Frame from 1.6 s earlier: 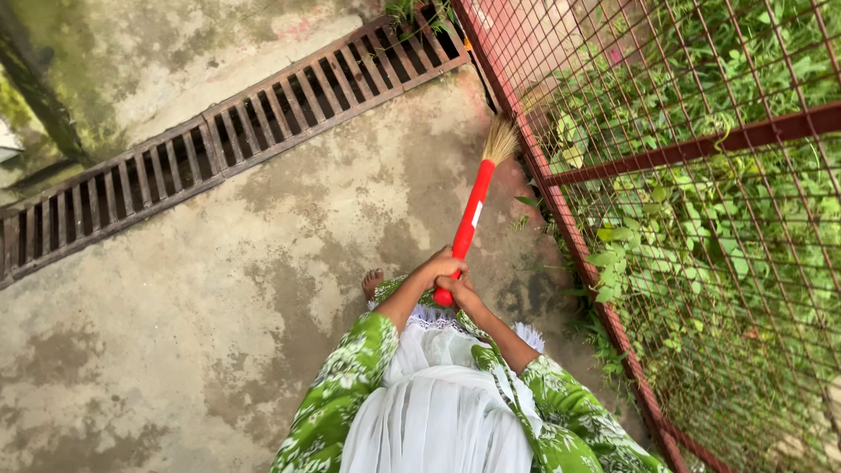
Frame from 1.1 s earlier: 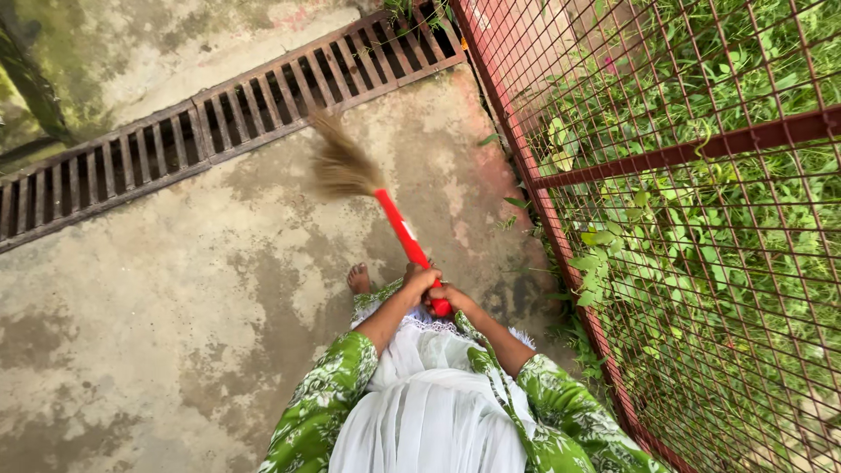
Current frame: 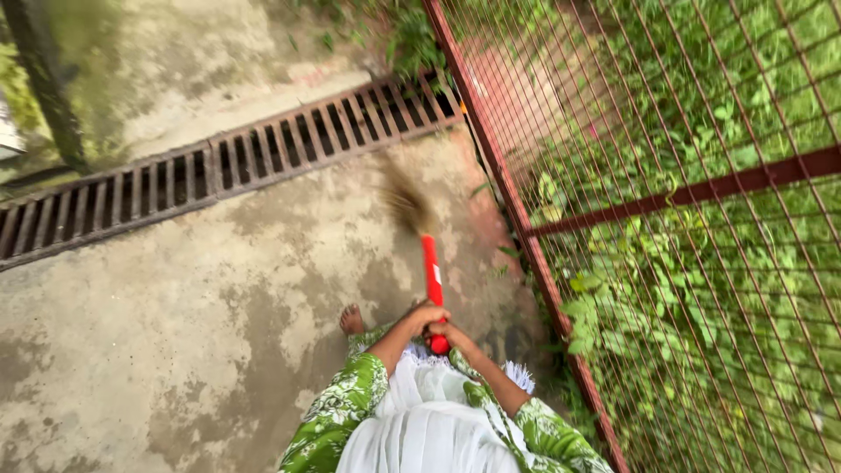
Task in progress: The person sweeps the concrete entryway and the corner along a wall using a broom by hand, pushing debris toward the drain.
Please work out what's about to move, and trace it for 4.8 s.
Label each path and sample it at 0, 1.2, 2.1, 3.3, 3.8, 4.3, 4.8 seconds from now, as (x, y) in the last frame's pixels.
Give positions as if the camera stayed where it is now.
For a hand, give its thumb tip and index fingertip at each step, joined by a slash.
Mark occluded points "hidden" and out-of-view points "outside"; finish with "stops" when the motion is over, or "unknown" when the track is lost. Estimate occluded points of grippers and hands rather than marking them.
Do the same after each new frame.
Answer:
grass broom with red handle: (428, 250) (401, 326) (382, 401) outside outside outside outside
left hand: (455, 313)/(451, 312) (408, 374)/(410, 372) (421, 416)/(424, 424) outside outside outside outside
right hand: (424, 324)/(419, 327) (405, 404)/(401, 406) outside outside outside outside outside

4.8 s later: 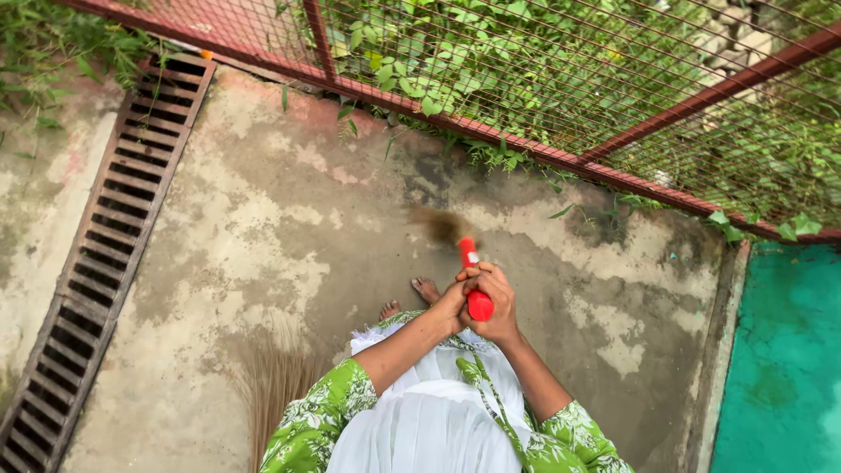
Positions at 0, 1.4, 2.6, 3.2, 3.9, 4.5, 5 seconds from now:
grass broom with red handle: (465, 248) (508, 286) (691, 298) (670, 263) (784, 373) (714, 341) (807, 439)
left hand: (480, 279)/(473, 278) (551, 321)/(555, 320) (674, 340)/(685, 355) (651, 314)/(647, 321) (700, 415)/(694, 394) (689, 382)/(684, 379) (750, 432)/(737, 423)
right hand: (465, 306)/(469, 291) (561, 360)/(568, 353) (695, 362)/(698, 358) (710, 335)/(714, 329) (709, 391)/(695, 379) (695, 361)/(680, 358) (739, 414)/(725, 401)

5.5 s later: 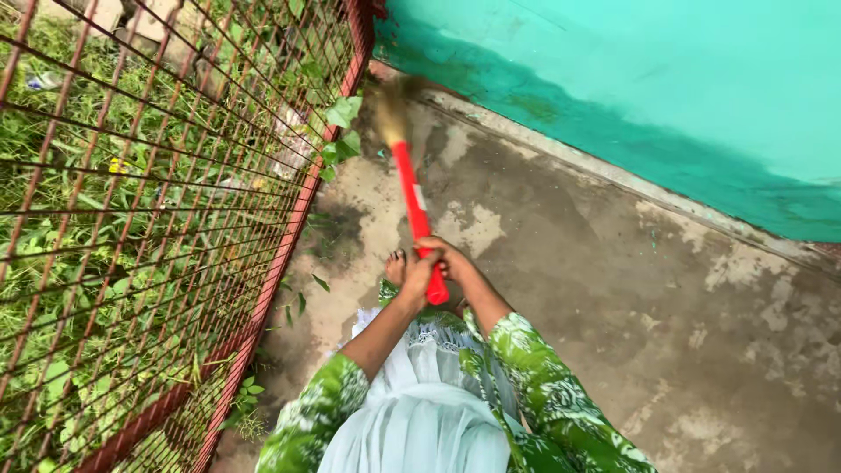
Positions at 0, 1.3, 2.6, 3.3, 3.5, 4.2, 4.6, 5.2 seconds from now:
grass broom with red handle: (409, 181) (421, 218) (703, 286) (725, 253) (765, 232) (836, 251) outside outside
left hand: (441, 250)/(436, 246) (468, 284)/(460, 287) (652, 333)/(630, 324) (672, 287)/(653, 289) (716, 277)/(697, 268) (805, 302)/(777, 287) (823, 312)/(802, 304) outside
right hand: (420, 239)/(414, 250) (446, 276)/(443, 285) (637, 300)/(625, 300) (679, 264)/(662, 260) (691, 258)/(673, 254) (780, 280)/(767, 278) (821, 289)/(799, 282) outside

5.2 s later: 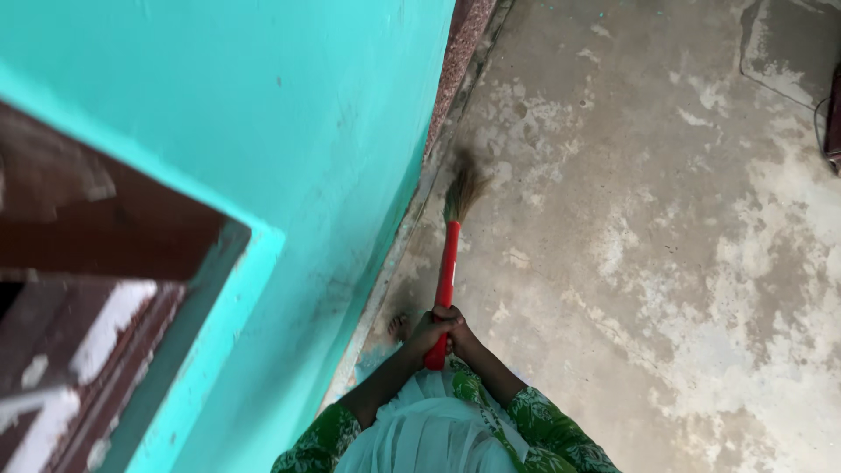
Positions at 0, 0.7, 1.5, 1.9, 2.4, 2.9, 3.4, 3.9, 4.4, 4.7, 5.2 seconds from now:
grass broom with red handle: (451, 247) (480, 204) (535, 124) (527, 94) (529, 19) outside outside (561, 7) (579, 23) (555, 99) (594, 89)
left hand: (459, 318)/(453, 322) (482, 277)/(471, 271) (561, 188)/(543, 192) (562, 137)/(556, 147) (564, 76)/(549, 83) (595, 41)/(575, 50) (600, 9)/(590, 18) (606, 46)/(595, 57) (611, 70)/(597, 72) (614, 119)/(604, 130) (653, 135)/(627, 147)
right hand: (437, 305)/(438, 318) (465, 264)/(463, 266) (535, 185)/(529, 189) (535, 140)/(530, 142) (537, 85)/(532, 90) (566, 39)/(561, 48) (576, 4)/(571, 14) (579, 41)/(575, 52) (583, 71)/(578, 80) (578, 137)/(573, 145) (618, 142)/(608, 147)

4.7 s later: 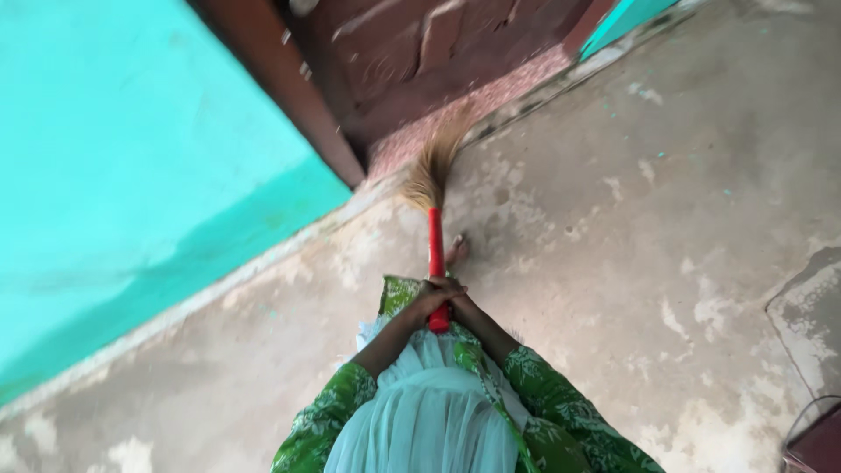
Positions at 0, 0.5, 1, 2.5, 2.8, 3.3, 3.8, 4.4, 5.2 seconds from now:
grass broom with red handle: (435, 226) (462, 246) (486, 254) (517, 214) (518, 179) (620, 106) (628, 119) (598, 160) (560, 282)
left hand: (464, 289)/(457, 290) (471, 337)/(457, 325) (523, 326)/(522, 323) (606, 297)/(572, 283) (606, 229)/(592, 223) (618, 198)/(606, 178) (652, 188)/(645, 189) (677, 213)/(637, 210) (662, 338)/(624, 332)
right hand: (432, 277)/(427, 281) (447, 315)/(441, 311) (489, 309)/(484, 310) (559, 281)/(547, 280) (575, 219)/(562, 218) (592, 181)/(587, 180) (639, 170)/(626, 166) (628, 214)/(608, 216) (606, 332)/(606, 341)

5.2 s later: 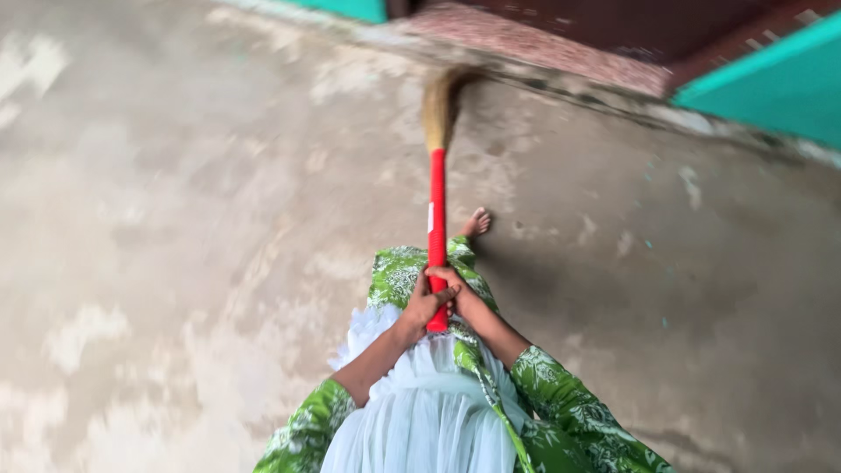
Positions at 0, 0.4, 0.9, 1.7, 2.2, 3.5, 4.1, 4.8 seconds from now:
grass broom with red handle: (438, 188) (309, 289) (443, 242) (314, 317) (265, 337) (94, 453) outside outside
left hand: (459, 289)/(442, 268) (384, 313)/(379, 311) (451, 311)/(446, 308) (372, 342)/(378, 341) (317, 367)/(334, 360) (107, 405)/(130, 397) (23, 409)/(49, 401) outside
right hand: (434, 264)/(429, 274) (376, 314)/(378, 317) (433, 301)/(437, 310) (367, 346)/(379, 350) (314, 369)/(325, 373) (150, 412)/(162, 399) (31, 431)/(40, 424) outside

